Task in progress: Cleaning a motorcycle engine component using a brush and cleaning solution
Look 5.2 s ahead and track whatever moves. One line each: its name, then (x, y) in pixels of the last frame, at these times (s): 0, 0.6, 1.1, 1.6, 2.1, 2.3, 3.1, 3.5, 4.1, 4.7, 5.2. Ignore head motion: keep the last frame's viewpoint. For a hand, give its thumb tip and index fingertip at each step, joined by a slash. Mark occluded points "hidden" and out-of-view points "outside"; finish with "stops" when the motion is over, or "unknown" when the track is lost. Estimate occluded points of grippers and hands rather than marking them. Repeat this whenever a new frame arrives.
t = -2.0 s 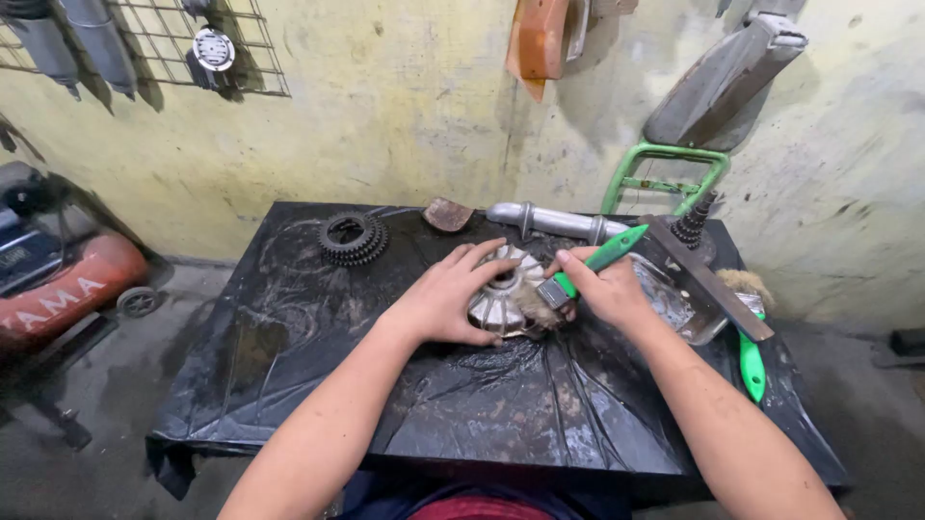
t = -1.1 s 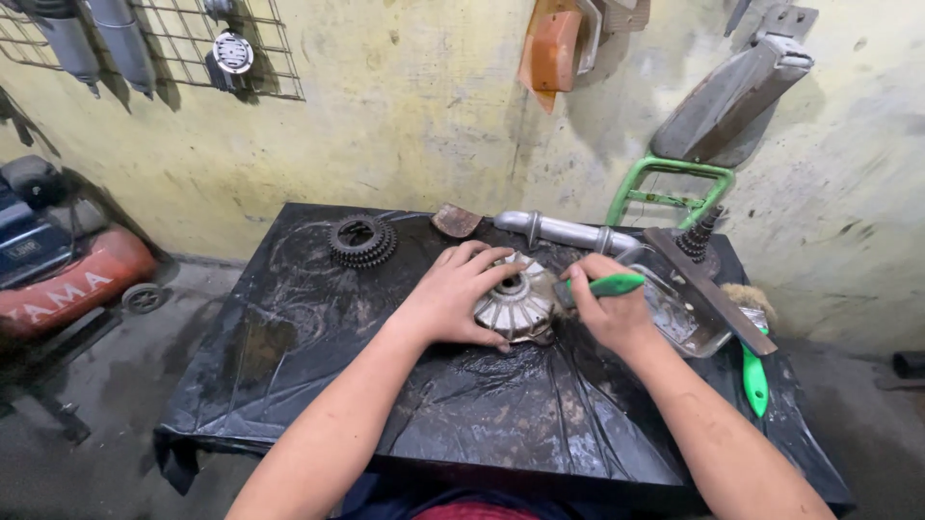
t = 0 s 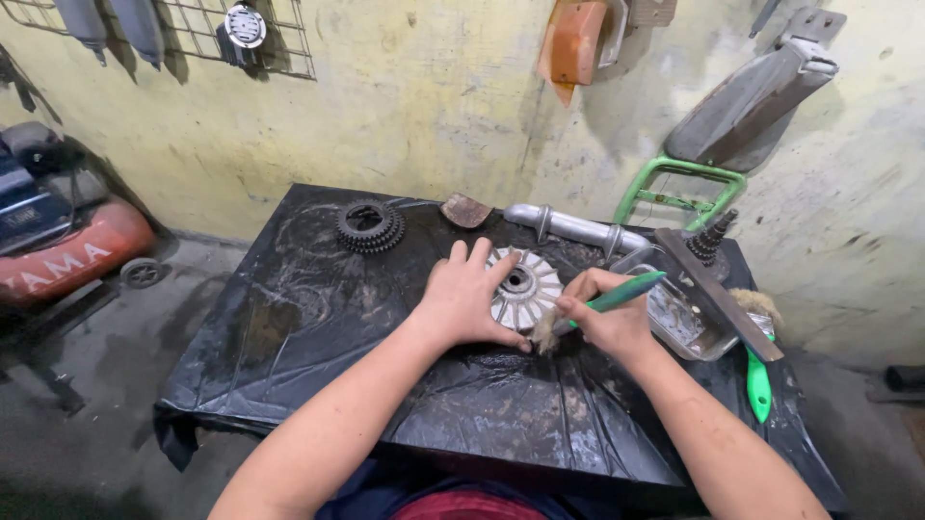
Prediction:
green-handled paintbrush: (593, 306) (581, 302) (577, 297) (577, 288) (579, 287) (581, 286) (604, 283) (594, 286) (603, 273) (588, 285) (593, 292)
right hand: (556, 294)/(580, 311) (545, 280)/(561, 311) (548, 275)/(560, 306) (552, 273)/(569, 304) (554, 271)/(572, 304) (558, 269)/(576, 303) (599, 253)/(599, 285) (587, 254)/(573, 283) (597, 241)/(584, 262) (571, 258)/(561, 282) (575, 261)/(570, 294)

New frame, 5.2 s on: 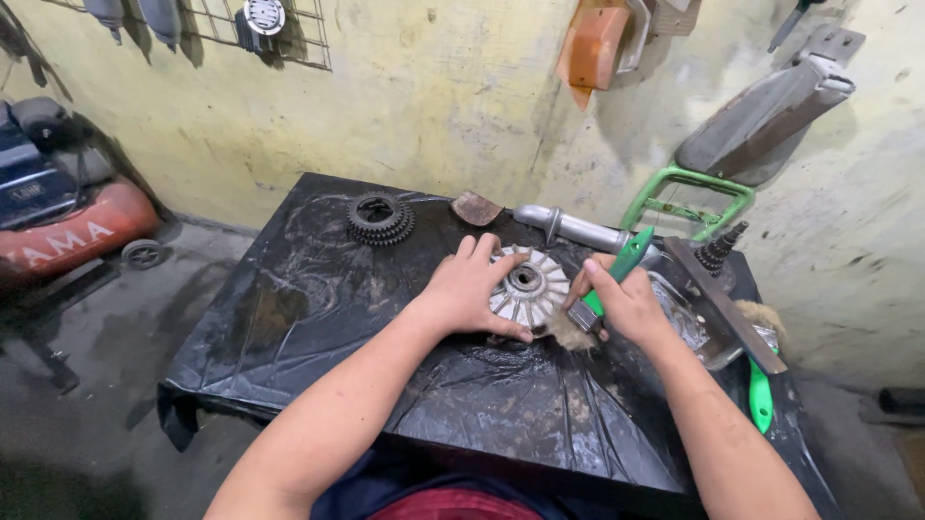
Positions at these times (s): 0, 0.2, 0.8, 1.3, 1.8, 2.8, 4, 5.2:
green-handled paintbrush: (601, 293) (595, 285) (590, 297) (602, 283) (602, 285) (612, 266) (608, 276) (590, 279)
left hand: (528, 344)/(522, 259) (517, 351)/(522, 259) (498, 357)/(521, 261) (509, 357)/(523, 260) (514, 357)/(527, 258) (517, 342)/(528, 258) (500, 339)/(531, 262) (494, 335)/(514, 275)
right hand: (585, 261)/(578, 294) (587, 262)/(574, 278) (573, 271)/(560, 295) (599, 247)/(580, 267) (588, 254)/(571, 278) (604, 242)/(591, 257) (602, 251)/(582, 266) (557, 269)/(552, 258)

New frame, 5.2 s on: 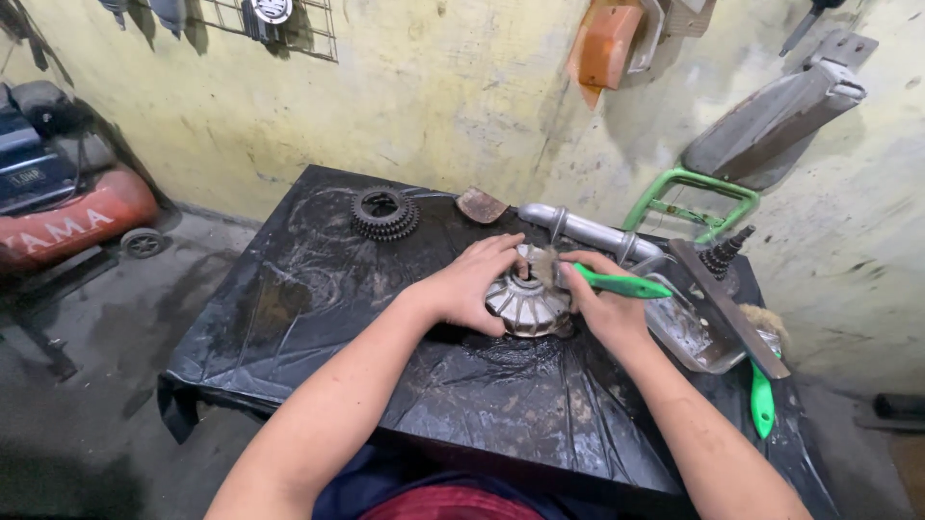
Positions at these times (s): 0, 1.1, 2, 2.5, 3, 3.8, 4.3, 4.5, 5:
green-handled paintbrush: (596, 279) (597, 277) (604, 267) (590, 265) (577, 248) (575, 250) (577, 259) (582, 258) (573, 268)
left hand: (498, 333)/(520, 273) (514, 332)/(529, 224) (500, 265)/(515, 227) (531, 304)/(526, 234) (532, 308)/(520, 211) stops
right hand: (563, 268)/(558, 257) (567, 259)/(566, 249) (575, 255)/(577, 236) (566, 250)/(561, 232) (557, 228)/(551, 222) (563, 225)/(556, 219) (559, 234)/(548, 233) (570, 233)/(559, 230) (565, 242)/(550, 247)

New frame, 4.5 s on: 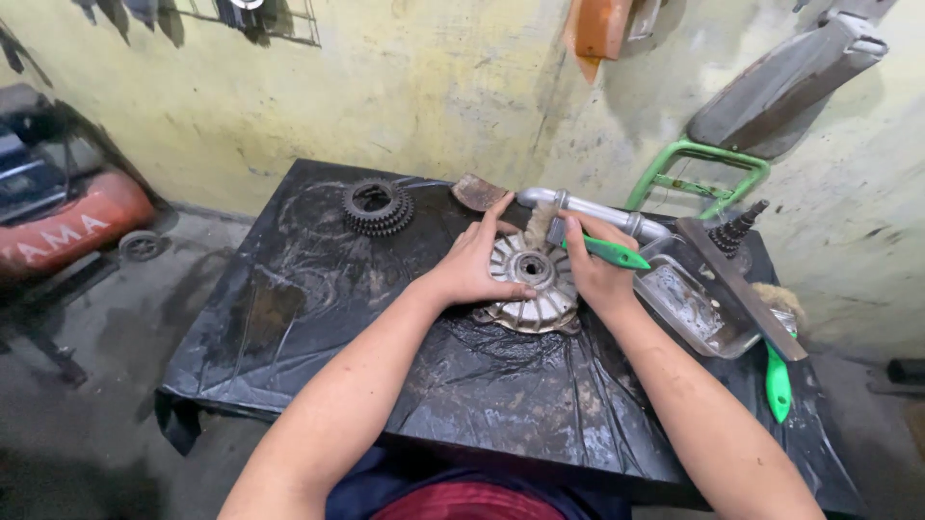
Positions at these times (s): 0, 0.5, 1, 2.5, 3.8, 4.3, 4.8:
left hand: (532, 298)/(513, 193) (530, 300)/(512, 193) (528, 311)/(517, 195) (527, 302)/(519, 200) (528, 297)/(526, 210) (522, 315)/(529, 211) (525, 296)/(523, 231)
right hand: (572, 216)/(560, 213) (567, 226)/(552, 232) (577, 224)/(557, 233) (577, 229)/(557, 240) (589, 217)/(570, 225) (590, 217)/(570, 229) (588, 216)/(573, 238)

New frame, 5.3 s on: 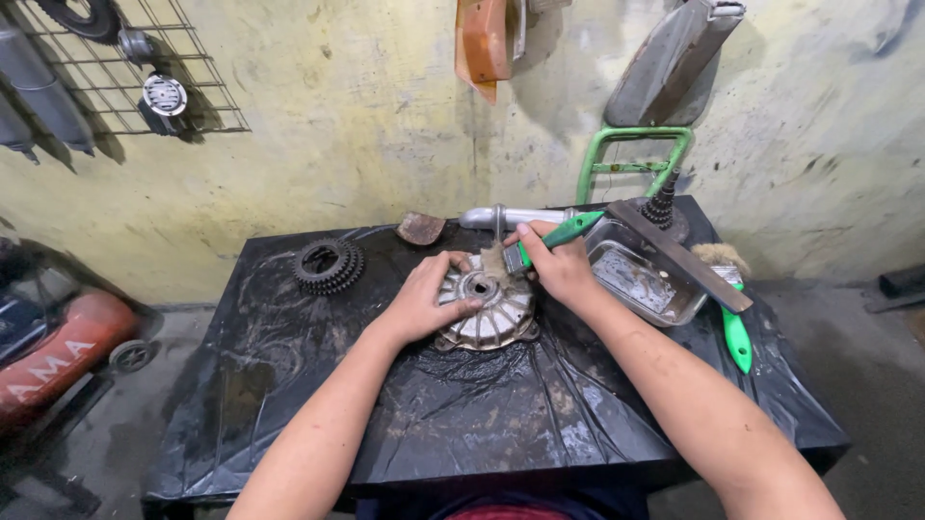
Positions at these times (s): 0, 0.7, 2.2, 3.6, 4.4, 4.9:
left hand: (484, 305)/(466, 273) (469, 273)/(464, 264) stops
right hand: (524, 222)/(513, 241) (523, 222)/(509, 237) (520, 220)/(513, 235) (506, 238)/(499, 242) stops

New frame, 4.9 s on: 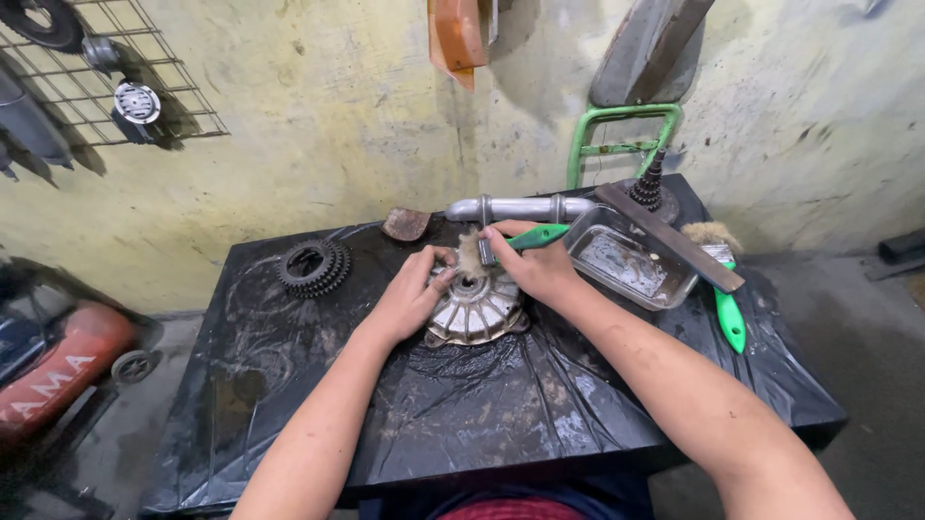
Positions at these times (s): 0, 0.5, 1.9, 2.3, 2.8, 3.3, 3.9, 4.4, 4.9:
green-handled paintbrush: (512, 244) (511, 245) (521, 245) (524, 236) (531, 234) (519, 240) (516, 234) stops
left hand: (454, 268)/(452, 263) (454, 268)/(451, 263) (451, 267)/(452, 262) (451, 268)/(452, 263) (451, 267)/(452, 261) (452, 266)/(452, 263) (452, 266)/(452, 261) (451, 266)/(452, 261) (451, 265)/(439, 233)
right hand: (488, 231)/(481, 239) (491, 228)/(485, 236) (500, 226)/(494, 241) (506, 216)/(496, 230) (511, 211)/(500, 227) (496, 221)/(503, 242) (501, 214)/(501, 221) (495, 221)/(490, 213) (483, 226)/(476, 213)

